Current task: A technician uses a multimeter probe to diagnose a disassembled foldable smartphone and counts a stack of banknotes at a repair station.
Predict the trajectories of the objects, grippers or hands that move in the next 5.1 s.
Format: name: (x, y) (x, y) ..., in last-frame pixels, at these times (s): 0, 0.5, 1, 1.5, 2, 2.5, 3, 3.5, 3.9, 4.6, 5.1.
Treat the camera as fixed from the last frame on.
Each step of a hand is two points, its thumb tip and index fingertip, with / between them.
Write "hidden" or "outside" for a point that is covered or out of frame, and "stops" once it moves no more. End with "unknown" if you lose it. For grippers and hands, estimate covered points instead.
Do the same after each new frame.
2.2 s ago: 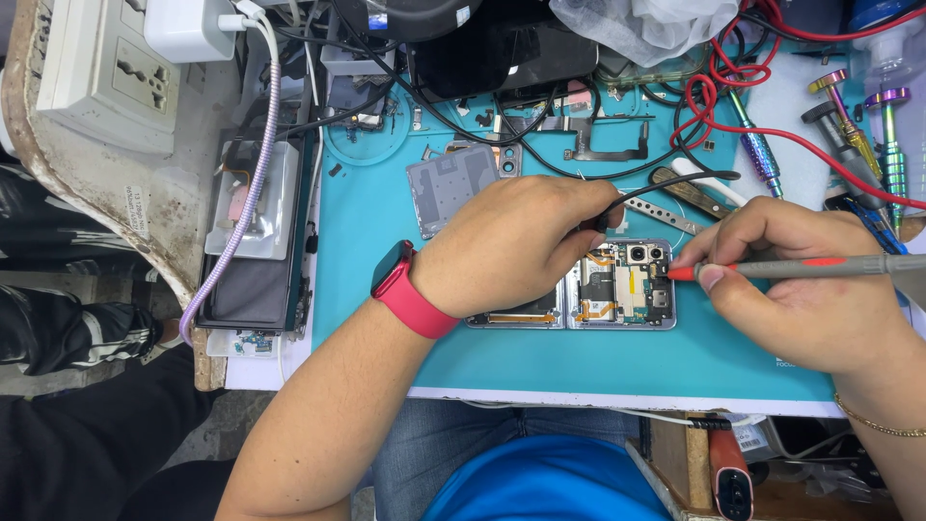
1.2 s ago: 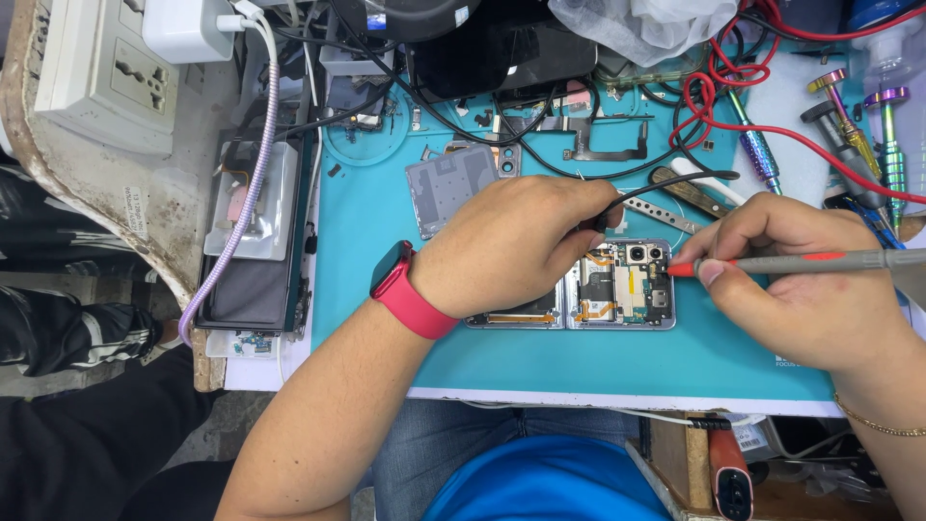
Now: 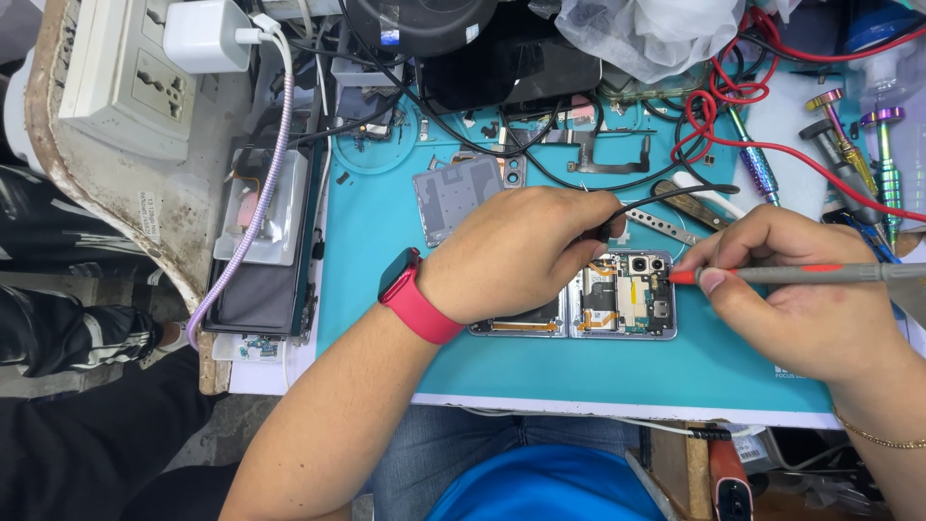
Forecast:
red and grey multimeter probe: (803, 274) (805, 272) (803, 272) (807, 269) (801, 271) (797, 250) stops
left hand: (592, 244)/(604, 239) (593, 245)/(603, 240) (595, 244)/(603, 240) (593, 243)/(604, 239) (593, 243)/(604, 239) (594, 244)/(603, 237) (594, 244)/(602, 239) (594, 244)/(606, 237) (593, 244)/(607, 239) (593, 245)/(606, 239) (615, 258)/(616, 252)
right hand: (704, 269)/(725, 277) (704, 269)/(723, 276) (705, 267)/(723, 273) (704, 266)/(725, 270) (703, 270)/(719, 274) (697, 264)/(719, 253) (697, 258)/(706, 245) (697, 263)/(714, 260) stops

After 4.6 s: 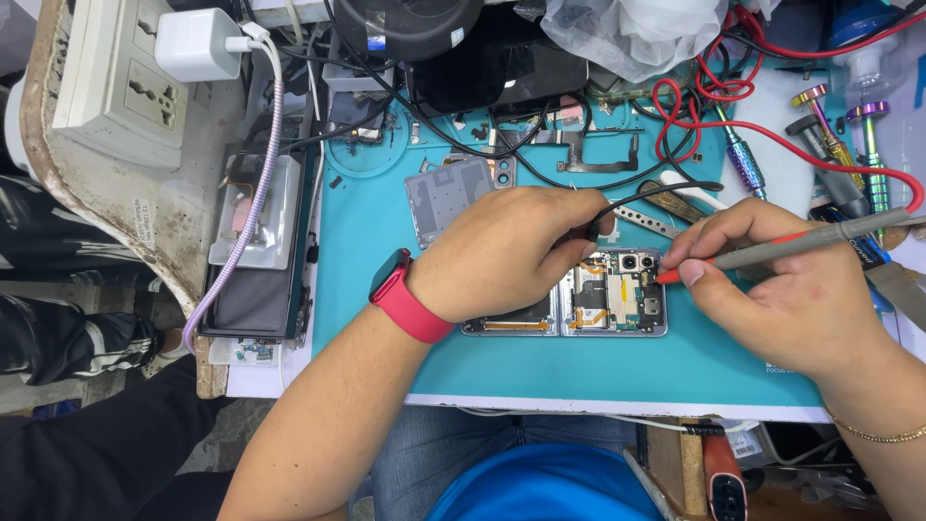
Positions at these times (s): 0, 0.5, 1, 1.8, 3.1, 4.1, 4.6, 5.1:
red and grey multimeter probe: (781, 246) (779, 246) (779, 246) (778, 261) (772, 264) (759, 285) (758, 286) (770, 283)
black multimeter probe: (589, 230) (600, 235) (619, 283) (612, 266) stops
left hand: (582, 242)/(594, 236) (603, 254)/(603, 249) (614, 296)/(603, 294) (603, 282)/(611, 280) (606, 286)/(606, 285) (608, 284)/(610, 285) stops
right hand: (683, 261)/(697, 260) (684, 261)/(696, 259) (682, 262)/(693, 259) (683, 280)/(700, 283) (675, 283)/(691, 292) (661, 318)/(673, 317) (660, 317)/(675, 318) (669, 317)/(680, 316)

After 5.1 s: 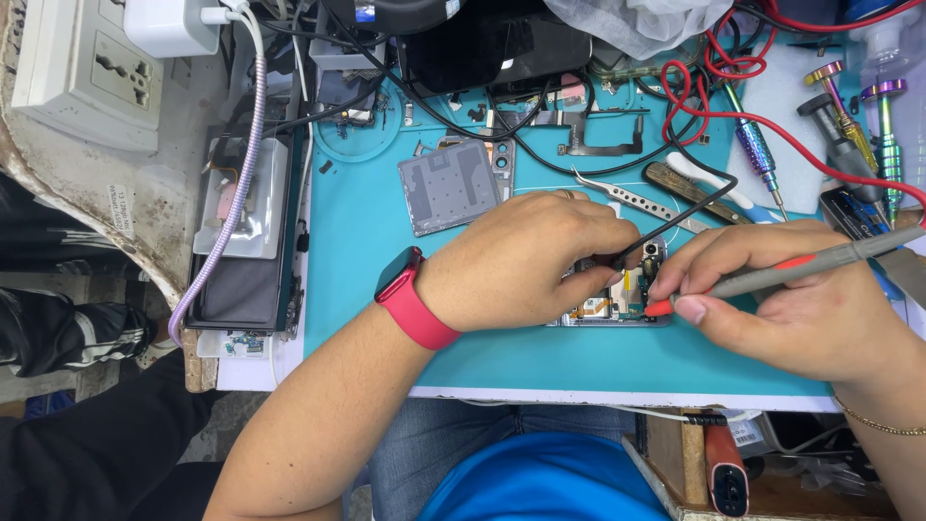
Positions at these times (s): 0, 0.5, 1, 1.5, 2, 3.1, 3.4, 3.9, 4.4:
red and grey multimeter probe: (781, 271) (765, 279) (769, 274) (767, 276) (767, 276) (767, 278) (768, 278) (796, 234) (786, 235)
black multimeter probe: (615, 260) (614, 260) (614, 260) (614, 259) (614, 259) (614, 259) (615, 259) (597, 218) (550, 218)
left hand: (613, 274)/(618, 273) (611, 272)/(613, 275) (612, 274)/(615, 275) (612, 274)/(614, 275) (611, 273)/(612, 274) (613, 274)/(613, 274) (612, 274)/(611, 274) (603, 236)/(596, 241) (545, 236)/(559, 236)
right hand: (675, 306)/(686, 305) (662, 313)/(679, 311) (667, 307)/(682, 308) (664, 310)/(680, 311) (663, 311)/(679, 311) (662, 311)/(675, 310) (661, 310)/(676, 311) (706, 253)/(709, 249) (705, 250)/(708, 244)

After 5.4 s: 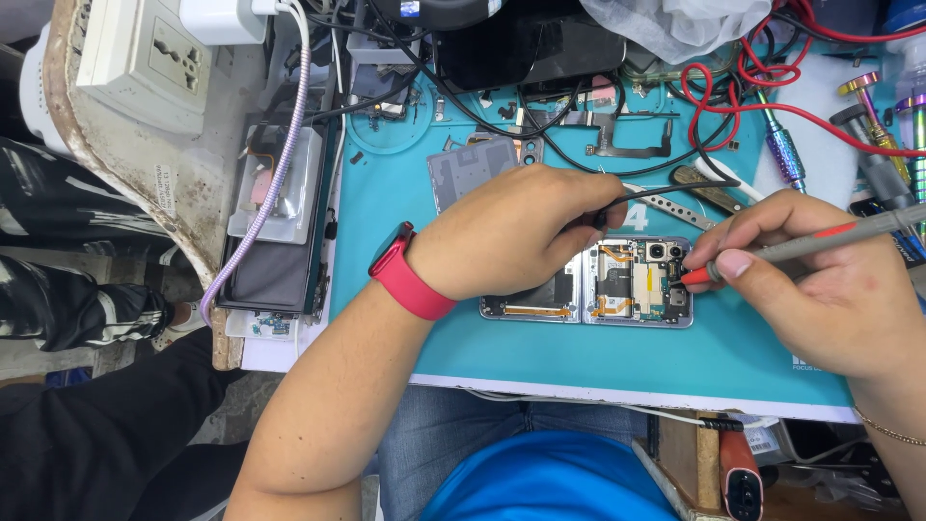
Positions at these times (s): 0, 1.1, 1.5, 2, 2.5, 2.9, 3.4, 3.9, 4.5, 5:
red and grey multimeter probe: (813, 240) (801, 255) stops
right hand: (723, 256)/(729, 253) (704, 263)/(706, 265) (705, 262)/(704, 255) (699, 265)/(695, 261) stops

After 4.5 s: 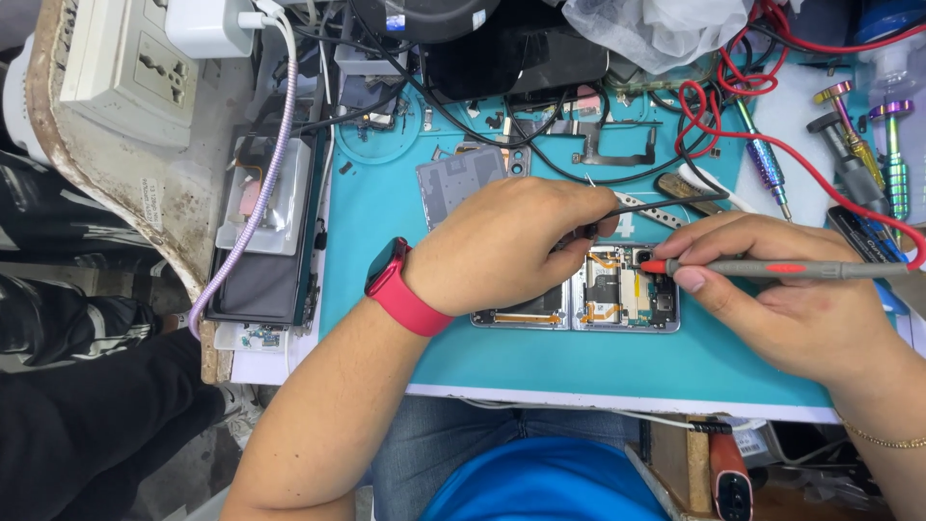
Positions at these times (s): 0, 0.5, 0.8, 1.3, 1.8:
red and grey multimeter probe: (777, 269) (777, 267) (773, 271) (788, 256) (796, 246)
right hand: (682, 274)/(677, 272) (680, 274)/(677, 270) (678, 276)/(675, 272) (698, 263)/(701, 257) (716, 254)/(714, 244)

